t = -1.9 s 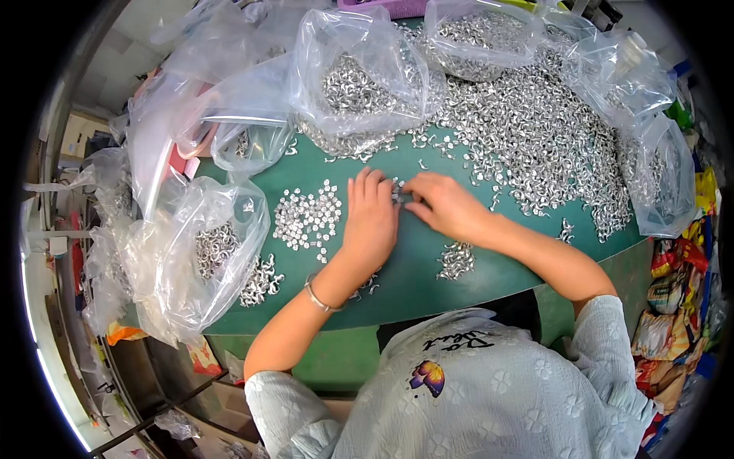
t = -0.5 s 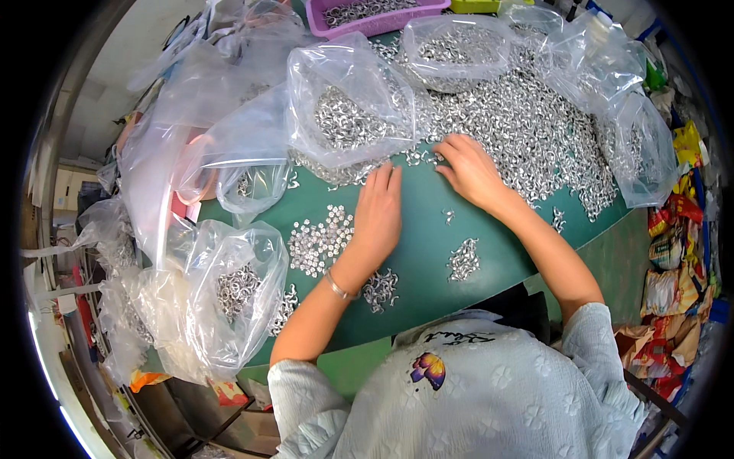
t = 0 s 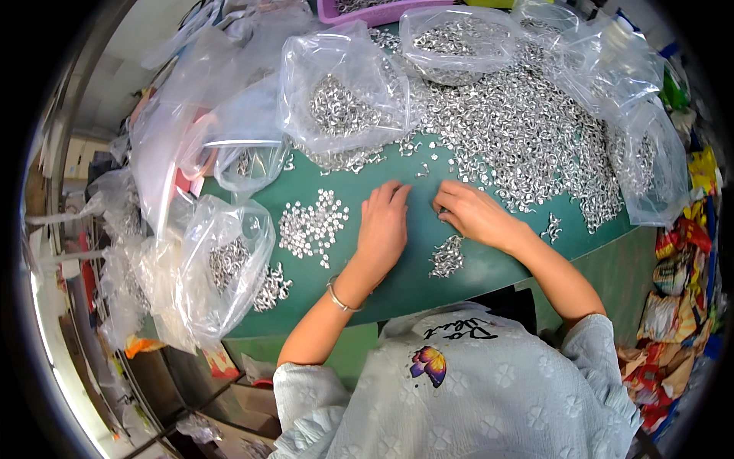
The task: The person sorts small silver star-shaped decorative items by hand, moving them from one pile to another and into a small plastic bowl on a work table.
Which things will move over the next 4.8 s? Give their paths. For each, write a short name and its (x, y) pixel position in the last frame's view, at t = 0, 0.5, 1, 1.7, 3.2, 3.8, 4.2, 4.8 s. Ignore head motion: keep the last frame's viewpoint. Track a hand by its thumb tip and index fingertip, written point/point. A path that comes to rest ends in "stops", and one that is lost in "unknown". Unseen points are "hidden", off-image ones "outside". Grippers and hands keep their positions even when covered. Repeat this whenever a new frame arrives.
left hand: (400, 212)/(406, 187) (427, 272)/(419, 250) (388, 287)/(358, 272) (384, 215)/(378, 186) (391, 202)/(393, 179) (389, 216)/(392, 200) (387, 214)/(387, 204) (386, 231)/(390, 219)
right hand: (443, 219)/(439, 208) (450, 220)/(438, 211) (385, 244)/(378, 237) (424, 170)/(419, 146) (431, 214)/(425, 202) (409, 214)/(404, 204) (417, 198)/(410, 188) (448, 240)/(441, 227)

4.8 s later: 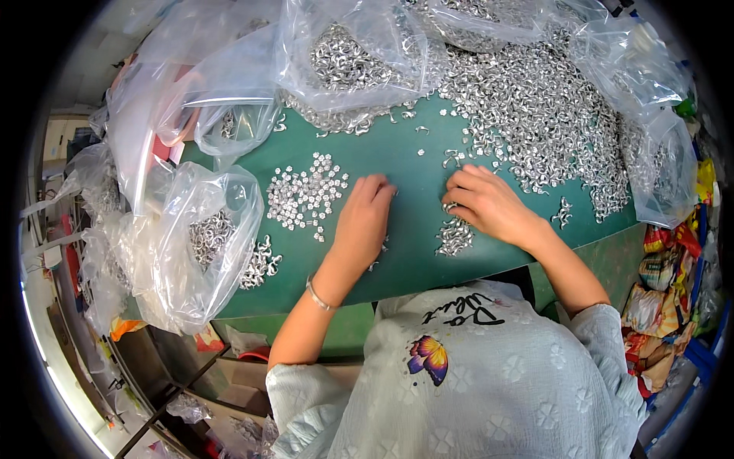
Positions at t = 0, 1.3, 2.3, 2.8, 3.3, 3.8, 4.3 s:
pinch of curved silver pieces: hidden hidden hidden hidden (381, 233) (397, 228) (414, 219)
left hand: (388, 201)/(392, 188) (385, 203)/(402, 189) (350, 240)/(355, 226) (355, 239)/(357, 222) (390, 250)/(369, 223) (362, 245)/(358, 226) (375, 244)/(363, 225)
right hand: (454, 215)/(448, 202) (432, 213)/(429, 198) (397, 245)/(393, 241) (405, 230)/(405, 222) (393, 237)/(383, 225) (403, 235)/(392, 222) (417, 227)/(408, 214)

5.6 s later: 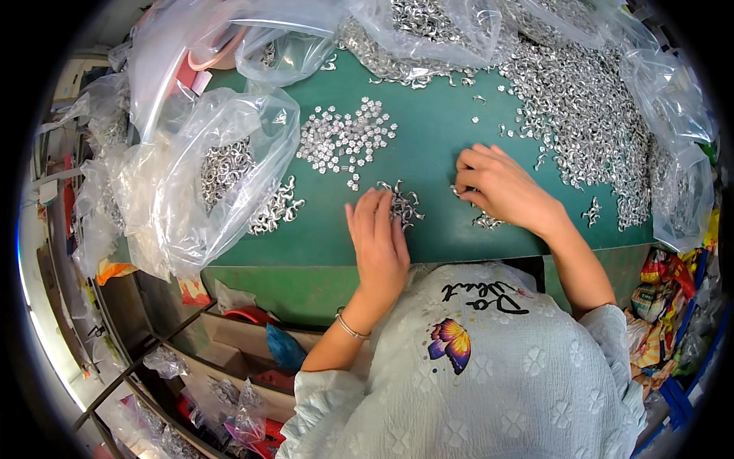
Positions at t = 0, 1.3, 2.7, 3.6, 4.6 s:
left hand: (400, 221)/(395, 194) (470, 185)/(480, 169) (447, 204)/(450, 186) (421, 211)/(423, 195) (509, 83)/(528, 68)
right hand: (463, 197)/(461, 187) (504, 191)/(511, 183) (496, 185)/(497, 179) (523, 142)/(528, 123) (505, 109)/(522, 79)

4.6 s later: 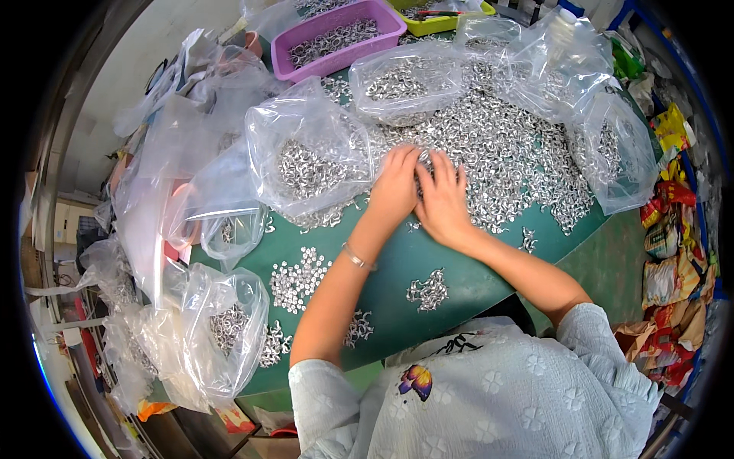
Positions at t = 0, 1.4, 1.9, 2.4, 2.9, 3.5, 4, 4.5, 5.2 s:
handful of mixed silver pieces: (423, 162) (380, 230) (362, 238) (362, 238) (362, 238) (362, 238) (361, 229) (360, 233) (358, 236)
left hand: (410, 172)/(419, 149) (377, 233)/(370, 213) (374, 207)/(371, 187) (370, 238)/(363, 219) (408, 280)/(412, 268) (392, 273)/(393, 255) (369, 238)/(359, 212) (392, 290)/(391, 278) (357, 274)/(353, 256)
right hand: (418, 196)/(419, 162) (415, 209)/(407, 189) (432, 179)/(429, 168) (413, 250)/(413, 245) (404, 222)/(405, 213) (418, 248)/(421, 241) (394, 215)/(381, 197) (395, 235)/(385, 221) (410, 231)/(403, 227)

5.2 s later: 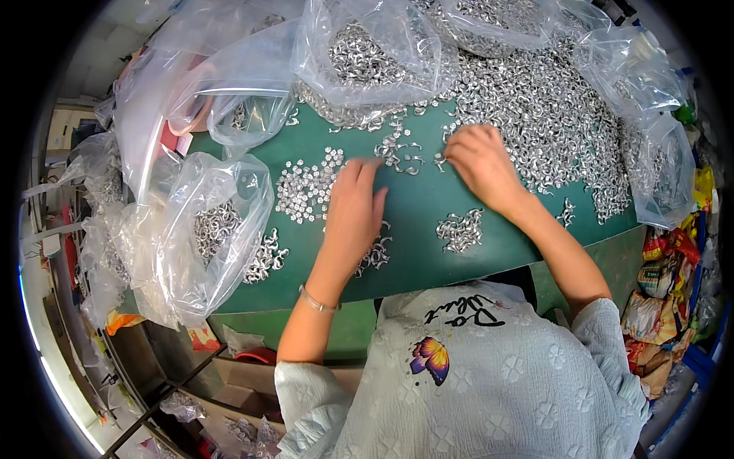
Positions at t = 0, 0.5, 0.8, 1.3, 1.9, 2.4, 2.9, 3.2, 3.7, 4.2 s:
left hand: (382, 194)/(383, 171) (408, 190)/(404, 171) (402, 188)/(399, 179) (402, 214)/(402, 195) (379, 162)/(378, 147) (383, 195)/(379, 180) (375, 211)/(376, 189) (378, 210)/(377, 191) (373, 205)/(371, 193) (369, 236)/(373, 214)
right hand: (452, 162)/(446, 156) (439, 173)/(435, 161) (424, 154)/(423, 147) (420, 166)/(412, 151) (411, 151)/(404, 141) (400, 157)/(392, 149) (407, 197)/(408, 192) (402, 163)/(396, 157) (416, 200)/(407, 189) (427, 216)/(415, 204)

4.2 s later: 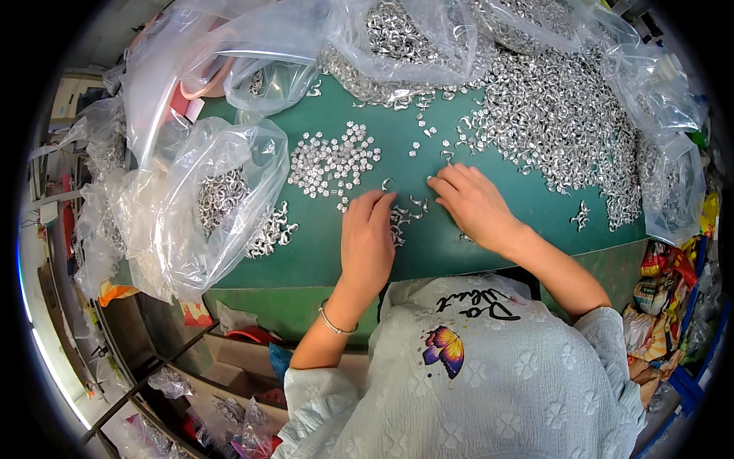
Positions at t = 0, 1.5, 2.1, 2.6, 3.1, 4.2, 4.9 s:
left hand: (384, 217)/(391, 194) (430, 238)/(432, 223) (441, 236)/(454, 205) (400, 203)/(400, 187) (428, 221)/(428, 208) (441, 162)/(450, 143) (429, 167)/(430, 154)
right hand: (445, 203)/(434, 189) (474, 210)/(468, 200) (452, 178)/(455, 173) (451, 164)/(451, 155) (467, 161)/(469, 152) (480, 172)/(479, 167) (469, 172)/(476, 168)

